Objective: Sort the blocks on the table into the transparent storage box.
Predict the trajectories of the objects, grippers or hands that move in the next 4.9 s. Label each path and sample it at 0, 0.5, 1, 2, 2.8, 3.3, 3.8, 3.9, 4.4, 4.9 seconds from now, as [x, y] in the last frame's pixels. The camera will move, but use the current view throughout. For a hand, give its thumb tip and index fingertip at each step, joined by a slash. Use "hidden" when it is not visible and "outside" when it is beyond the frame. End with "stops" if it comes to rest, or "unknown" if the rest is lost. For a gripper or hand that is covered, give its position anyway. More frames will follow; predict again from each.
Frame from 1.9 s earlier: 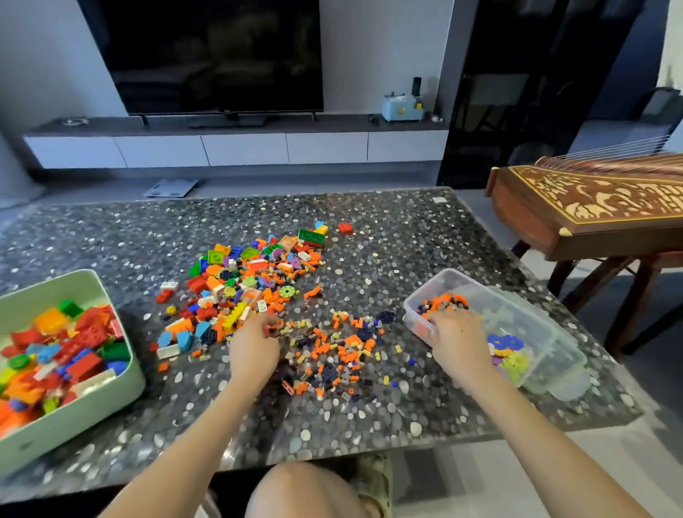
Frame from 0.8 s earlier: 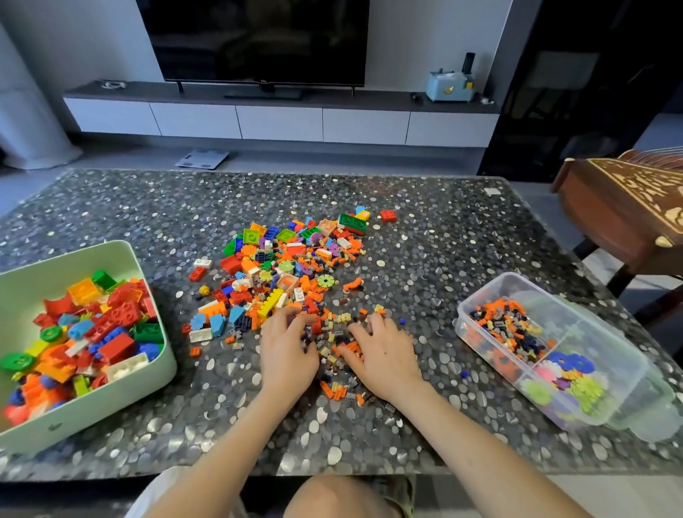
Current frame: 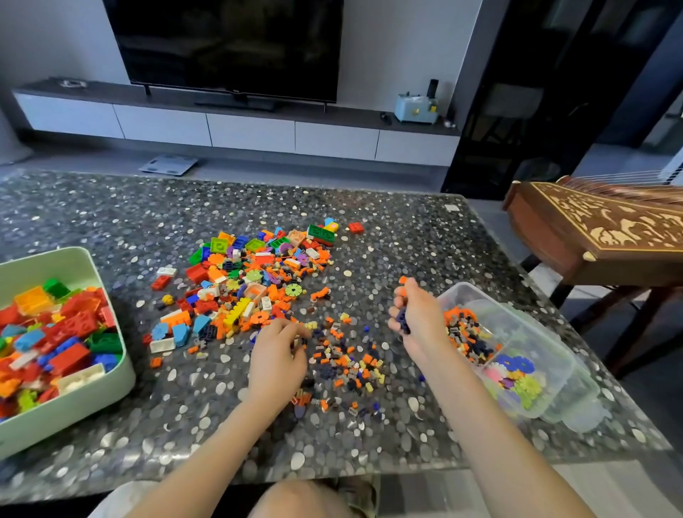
bunch of tiny orange and black blocks: [344, 363] [355, 366] [357, 352] [348, 343] [334, 346] [460, 318] [463, 330] stops
left hand: [296, 343]/[307, 335] [382, 393]/[364, 336] [374, 345]/[349, 337] [342, 313]/[331, 319] [336, 290]/[331, 298] [447, 292]/[449, 296] [433, 296]/[436, 308] [415, 296]/[431, 302] [302, 361]/[287, 334] [323, 359]/[312, 338]
right hand: [409, 281]/[396, 294] [453, 278]/[460, 314] [451, 286]/[454, 324] [362, 371]/[375, 358] [357, 381]/[367, 364] [485, 294]/[480, 309] [483, 301]/[481, 314] [468, 305]/[472, 328] [338, 373]/[365, 325] [328, 350]/[333, 340]

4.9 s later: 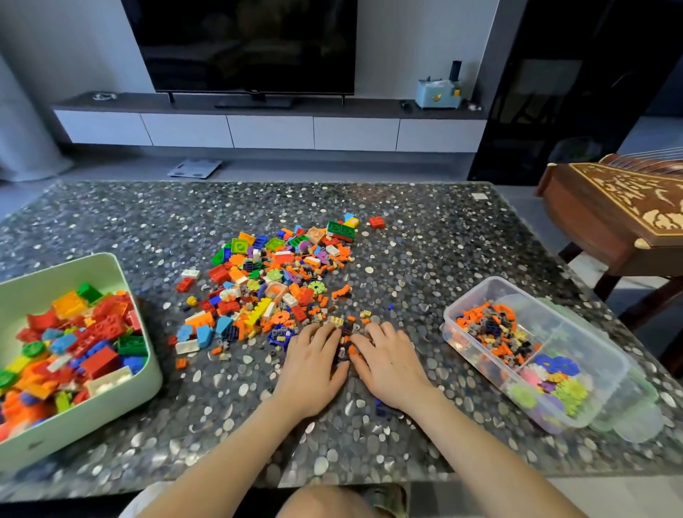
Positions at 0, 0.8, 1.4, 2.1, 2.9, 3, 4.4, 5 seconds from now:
handful of tiny orange and dark blocks: [346, 342] [355, 340] [462, 315] [489, 319] [498, 332] [498, 332] [498, 332] hidden
handful of tiny orange and dark blocks: hidden hidden hidden hidden [397, 370] [376, 348] hidden [453, 309]
left hand: [347, 360]/[335, 338] [353, 336]/[334, 334] [330, 327]/[330, 330] [464, 272]/[471, 281] [371, 300]/[375, 309] [349, 333]/[344, 324] [348, 348]/[338, 346] [339, 320]/[332, 324]
right hand: [352, 351]/[356, 340] [374, 373]/[382, 357] [468, 297]/[462, 310] [542, 268]/[513, 293] [409, 326]/[406, 318] [371, 356]/[389, 317] [369, 361]/[382, 356] [468, 281]/[456, 304]

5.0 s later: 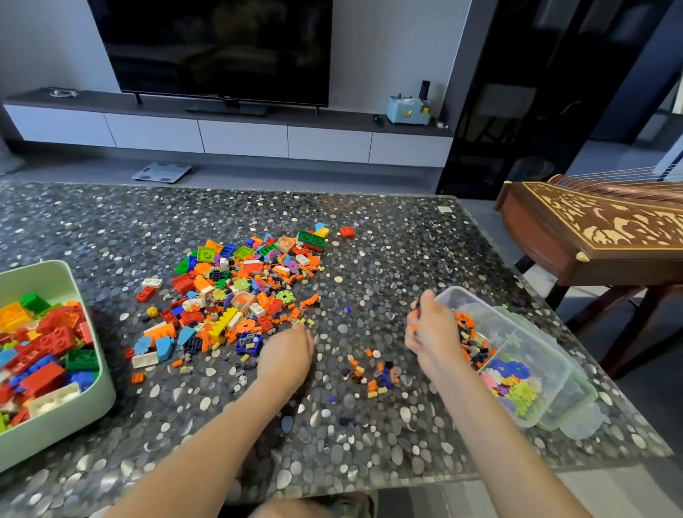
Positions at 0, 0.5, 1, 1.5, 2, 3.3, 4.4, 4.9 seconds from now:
handful of tiny orange and dark blocks: [414, 317] [453, 328] [461, 336] [457, 337] [453, 338] [453, 338] hidden hidden
handful of tiny orange and blue blocks: [374, 376] [374, 376] [374, 376] [374, 376] hidden [324, 375] [326, 358] [433, 325]
left hand: [305, 330]/[298, 334] [350, 295]/[354, 302] [449, 302]/[457, 306] [384, 290]/[393, 312] [294, 373]/[281, 371] [306, 376]/[306, 346] [312, 352]/[303, 348] [290, 366]/[299, 344]
right hand: [429, 291]/[417, 313] [468, 287]/[457, 306] [505, 282]/[492, 302] [444, 295]/[428, 305] [319, 361]/[341, 331] [325, 386]/[326, 353] [335, 346]/[347, 351] [448, 298]/[443, 321]

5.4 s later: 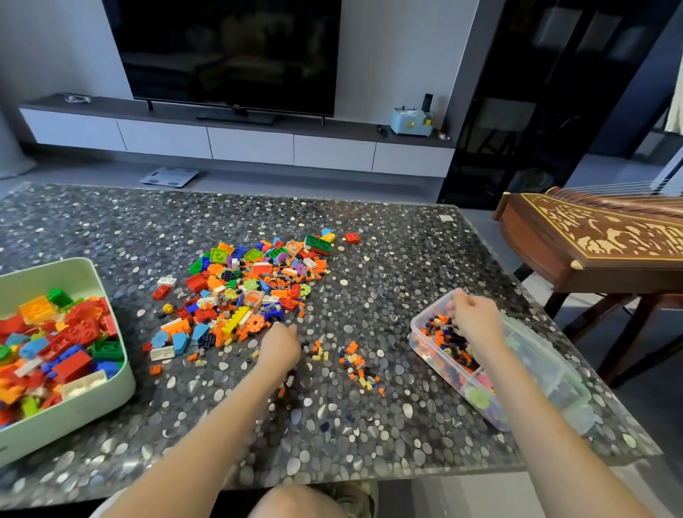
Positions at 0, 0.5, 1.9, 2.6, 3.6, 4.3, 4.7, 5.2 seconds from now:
handful of tiny orange and blue blocks: [443, 333] [460, 336] [457, 339] [457, 339] [457, 339] hidden hidden hidden
few tiny orange and tan blocks: [357, 368] [357, 368] [357, 368] [335, 352] [378, 341] [462, 326] [457, 338] [457, 338]
left hand: [291, 327]/[284, 330] [446, 312]/[452, 317] [307, 364]/[282, 344] [319, 351]/[318, 340] [306, 338]/[301, 338] [461, 297]/[448, 313] [391, 294]/[392, 315] [313, 357]/[283, 329]
right hand: [458, 288]/[445, 312] [493, 297]/[471, 314] [339, 389]/[368, 336] [356, 394]/[354, 364] [385, 323]/[374, 329] [464, 286]/[452, 303] [458, 292]/[456, 319] [338, 378]/[373, 358]

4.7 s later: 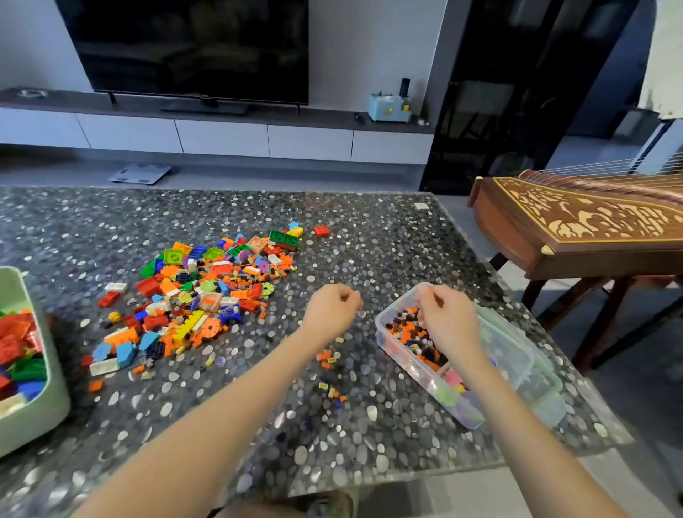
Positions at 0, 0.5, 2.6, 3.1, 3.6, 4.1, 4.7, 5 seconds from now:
left hand: [353, 290]/[356, 311] [274, 360]/[242, 332] [404, 310]/[402, 317] [401, 308]/[389, 315] [287, 346]/[251, 318] [281, 337]/[291, 320] [406, 304]/[401, 310] [342, 309]/[343, 319]
right hand: [423, 284]/[422, 313] [302, 381]/[339, 357] [429, 305]/[433, 319] [418, 302]/[436, 329] [315, 380]/[348, 365] [345, 425]/[345, 393] [446, 299]/[442, 322] [406, 314]/[401, 321]

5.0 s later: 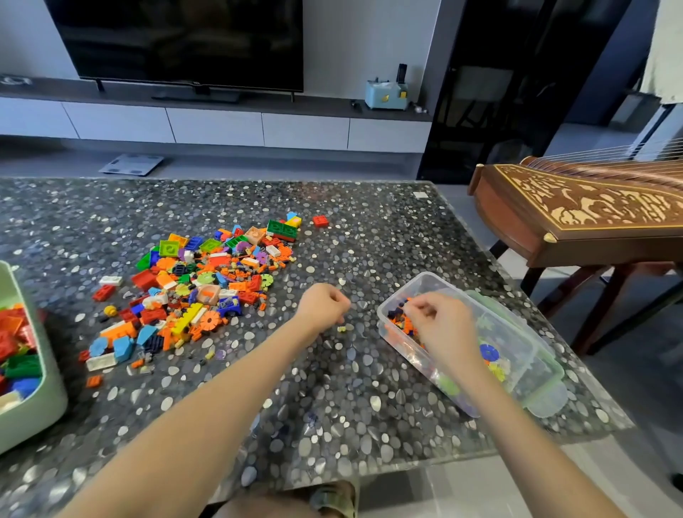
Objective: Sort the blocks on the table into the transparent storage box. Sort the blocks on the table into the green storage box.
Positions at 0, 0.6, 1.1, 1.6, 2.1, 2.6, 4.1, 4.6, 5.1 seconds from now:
pile of mixed colorful blocks: [202, 282] [202, 282] [202, 282] [202, 282] [202, 282] [202, 282] [240, 316] [249, 369] [249, 370]
long dark green brick: [282, 230] [282, 230] [282, 230] [282, 230] [282, 230] [282, 230] [271, 277] [291, 339] [301, 346]
left hand: [344, 300]/[345, 310] [352, 320]/[346, 311] [269, 332]/[256, 327] [240, 336]/[235, 327] [341, 304]/[339, 314] [382, 288]/[389, 299] [235, 244]/[241, 252] [255, 296]/[263, 297] [272, 325]/[265, 299]
right hand: [409, 304]/[404, 311] [352, 348]/[356, 351] [300, 398]/[302, 402] [275, 417]/[283, 416] [381, 332]/[386, 343] [431, 277]/[425, 297] [257, 261]/[238, 253] [258, 316]/[252, 303] [278, 345]/[289, 335]

